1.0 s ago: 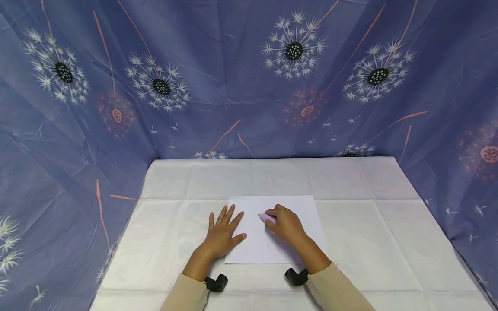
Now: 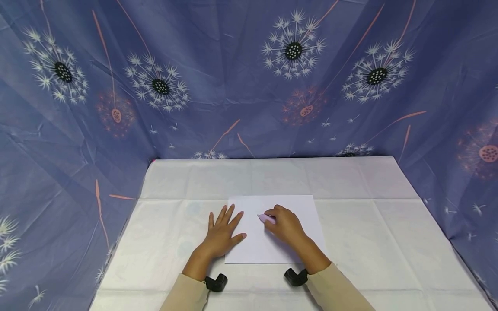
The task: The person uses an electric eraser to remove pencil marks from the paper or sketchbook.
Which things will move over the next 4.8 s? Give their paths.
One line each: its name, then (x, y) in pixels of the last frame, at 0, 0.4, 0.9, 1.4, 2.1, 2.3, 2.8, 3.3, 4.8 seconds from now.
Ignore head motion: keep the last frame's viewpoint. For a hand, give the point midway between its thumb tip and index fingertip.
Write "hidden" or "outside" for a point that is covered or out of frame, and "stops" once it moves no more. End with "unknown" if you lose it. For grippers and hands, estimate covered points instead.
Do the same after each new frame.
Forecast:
lilac electric eraser: (267, 219) (268, 218) (267, 219) (273, 217) (270, 215) (271, 214) (272, 220) (275, 218) (308, 211)
right hand: (269, 220) (270, 219) (270, 220) (274, 217) (272, 215) (273, 215) (274, 220) (277, 218) (310, 210)

